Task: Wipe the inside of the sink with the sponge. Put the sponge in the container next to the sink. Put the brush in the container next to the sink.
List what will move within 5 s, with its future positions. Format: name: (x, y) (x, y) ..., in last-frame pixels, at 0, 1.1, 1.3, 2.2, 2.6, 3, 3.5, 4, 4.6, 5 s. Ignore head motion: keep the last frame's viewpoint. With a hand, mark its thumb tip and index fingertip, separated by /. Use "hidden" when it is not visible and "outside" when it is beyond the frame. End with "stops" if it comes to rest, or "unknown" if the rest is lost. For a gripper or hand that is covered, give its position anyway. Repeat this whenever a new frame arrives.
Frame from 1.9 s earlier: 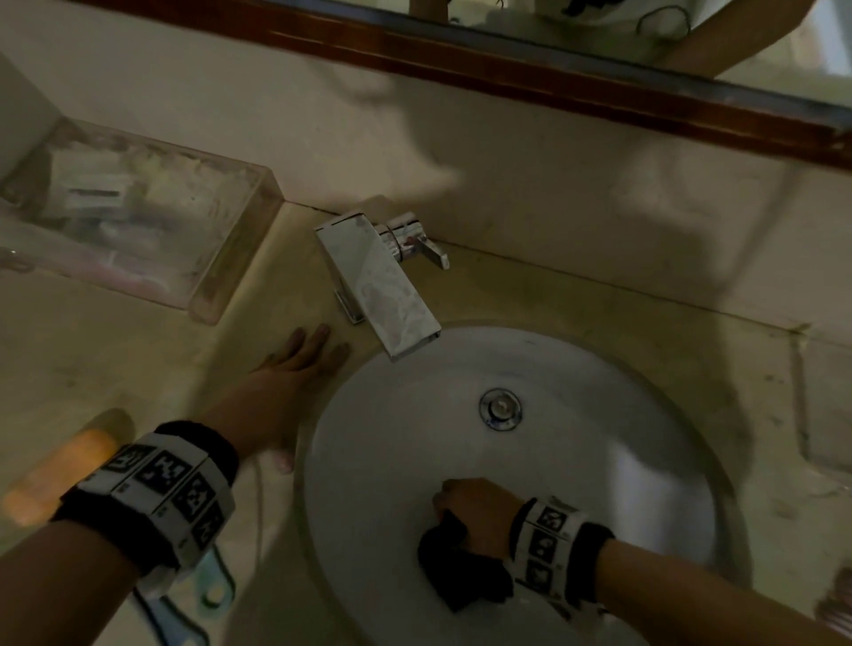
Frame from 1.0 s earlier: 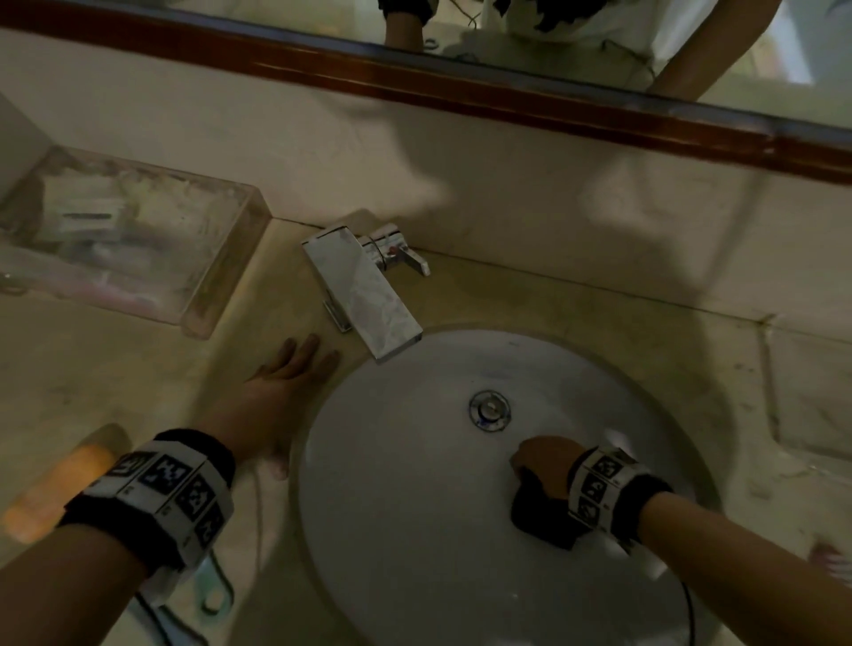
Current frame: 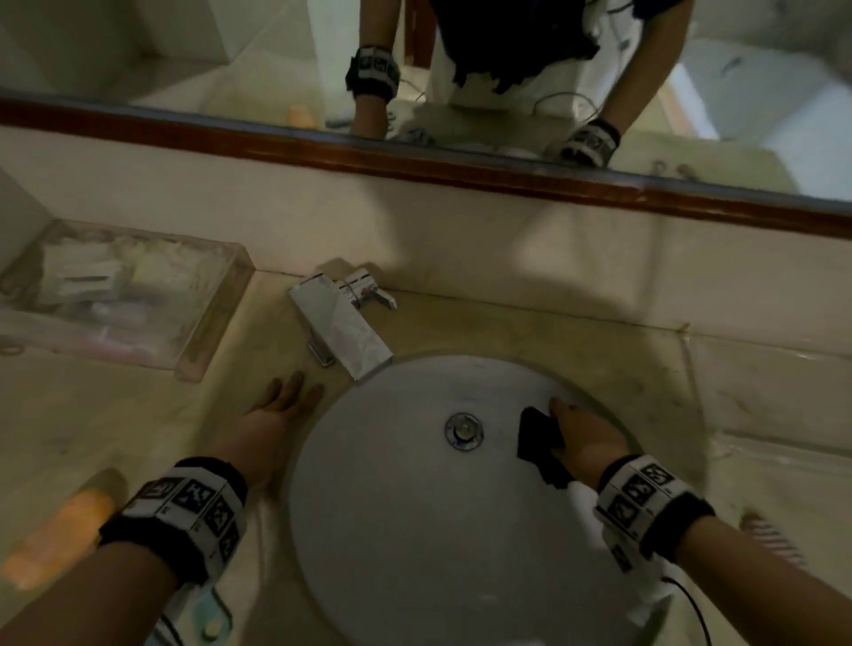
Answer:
black sponge cloth: (539, 444) (432, 491) (478, 499) (818, 454) (810, 379) (765, 414) (758, 412) stops
left hand: (298, 487)/(317, 378) (442, 486)/(439, 486) (470, 513)/(482, 485) (822, 452)/(815, 379) (812, 376)/(783, 323) (772, 413)/(764, 369) (742, 412)/(755, 376) (742, 415)/(751, 372) (694, 508)/(716, 479) (786, 584)/(751, 513)
right hand: (544, 441)/(550, 401) (484, 536)/(480, 475) (499, 523)/(525, 458) (818, 470)/(839, 437) (847, 391)/(839, 343) (780, 414)/(758, 388) (773, 423)/(756, 394) (764, 421)/(743, 384) outside outside

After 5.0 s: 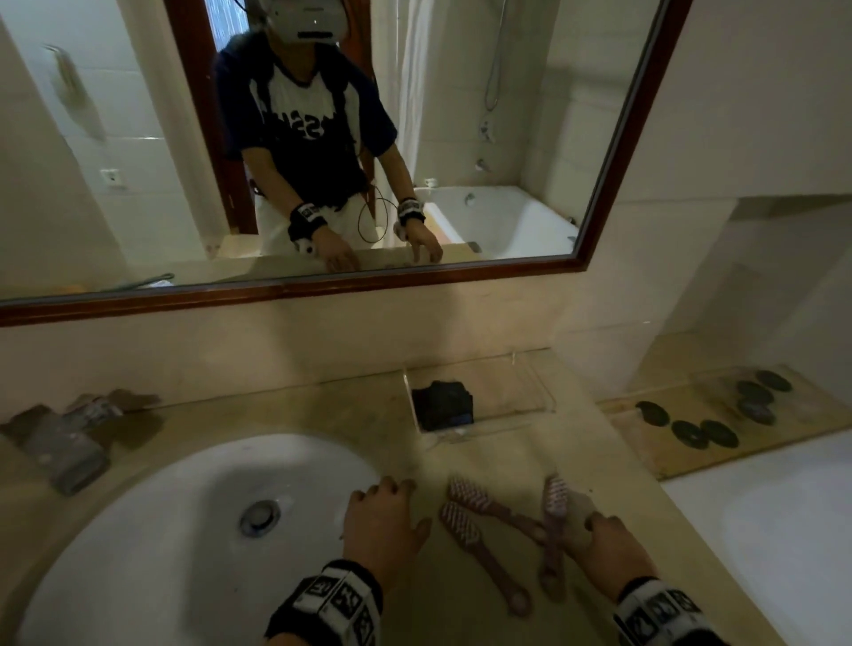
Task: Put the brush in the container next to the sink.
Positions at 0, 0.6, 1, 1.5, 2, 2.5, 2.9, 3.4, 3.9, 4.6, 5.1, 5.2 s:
pink scrub brush: (482, 553) (491, 564) (469, 534) (452, 391) (477, 373) (477, 384) (473, 392) (468, 378) stops
pink scrub brush: (554, 533) (547, 499) (540, 489) (540, 404) (504, 369) (490, 379) (483, 386) (483, 375) stops
pink scrub brush: (497, 509) (497, 509) (497, 509) (497, 509) (497, 509) (497, 509) (497, 509) (497, 509) (489, 499) (281, 579) (221, 615) (218, 613)
left hand: (433, 507)/(418, 470) (489, 532)/(449, 509) (477, 513)/(440, 470) (456, 377)/(435, 344) (484, 360)/(466, 335) (492, 381)/(470, 344) (481, 397)/(463, 350) (451, 387)/(449, 366) (367, 503)/(373, 479) outside outside outside
right hand: (556, 530)/(577, 523) (541, 492)/(549, 504) (537, 483)/(546, 460) (528, 398)/(548, 390) (497, 354)/(510, 349) (491, 375)/(491, 363) (495, 387)/(496, 390) (506, 402)/(506, 402) (493, 499)/(495, 490) (287, 604)/(298, 568) (233, 632)/(231, 613) (232, 631)/(231, 613)

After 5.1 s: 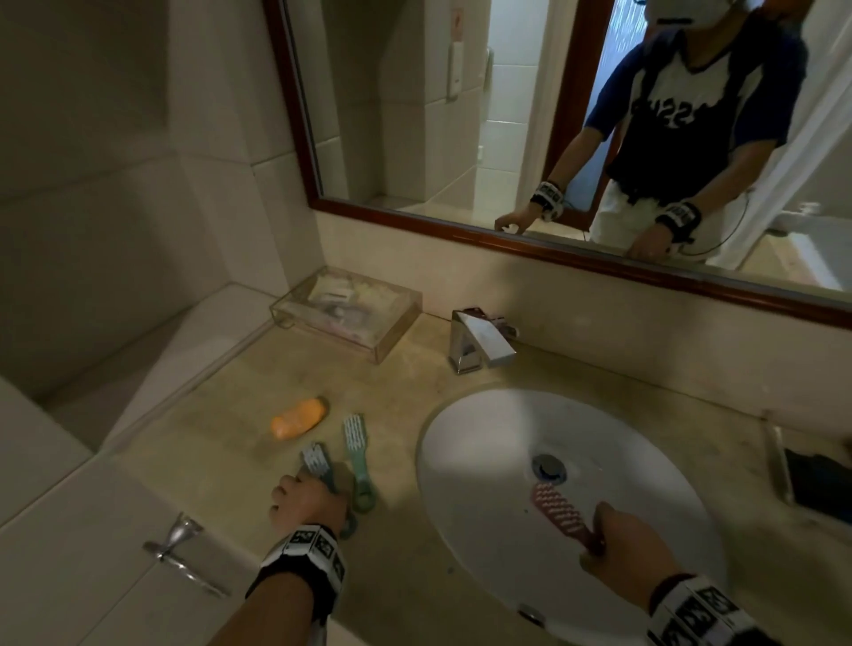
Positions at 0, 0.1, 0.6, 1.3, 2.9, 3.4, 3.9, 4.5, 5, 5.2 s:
pink scrub brush: (575, 526) (573, 524) (564, 504) (823, 494) outside outside outside outside stops
blue scrub brush: (321, 470) (333, 464) (334, 451) (704, 396) outside outside outside outside stops
left hand: (340, 482)/(306, 479) (343, 483)/(315, 476) (328, 466)/(318, 471) (678, 426)/(683, 414) outside outside outside outside (690, 399)/(680, 391) (504, 407)/(502, 400)
right hand: (574, 546)/(595, 533) (574, 545)/(594, 532) (566, 522)/(582, 511) (827, 515)/(843, 506) outside outside outside outside (801, 415)/(791, 411) (608, 405)/(610, 408)

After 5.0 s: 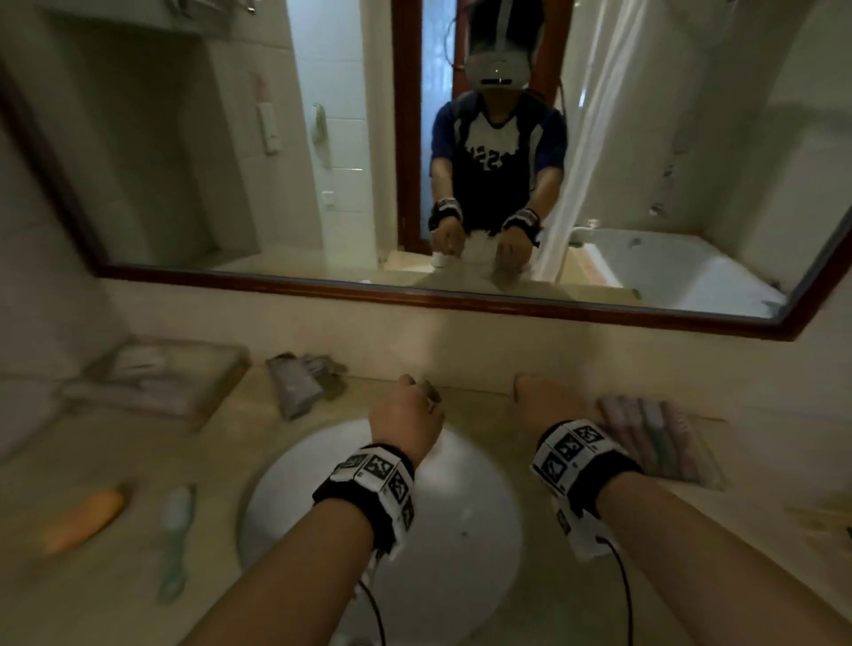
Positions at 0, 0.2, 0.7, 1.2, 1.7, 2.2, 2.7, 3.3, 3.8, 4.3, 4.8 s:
green scrub brush: (176, 539) (176, 539) (176, 539) (157, 533) (141, 524) (149, 503) (330, 486) (621, 473) (653, 435) (648, 431) (635, 464)
orange soap bar: (84, 519) (84, 519) (84, 519) (95, 513) (94, 505) (103, 493) (273, 479) (500, 453) (558, 401) (589, 400) (588, 408)
left hand: (439, 402)/(437, 396) (283, 450)/(287, 443) (53, 522)/(57, 499) (91, 519)/(81, 500) (86, 521)/(79, 500) (97, 514)/(93, 479) (261, 503)/(267, 474) (493, 471)/(487, 432) (548, 408)/(546, 378) (584, 407)/(576, 385) (585, 408)/(579, 393)
right hand: (517, 396)/(516, 393) (376, 424)/(384, 426) (182, 485)/(212, 470) (162, 530)/(179, 491) (169, 532)/(183, 516) (168, 524)/(192, 502) (331, 512)/(361, 492) (615, 497)/(632, 493) (649, 453)/(660, 435) (657, 429)/(647, 407) (660, 464)/(642, 444)

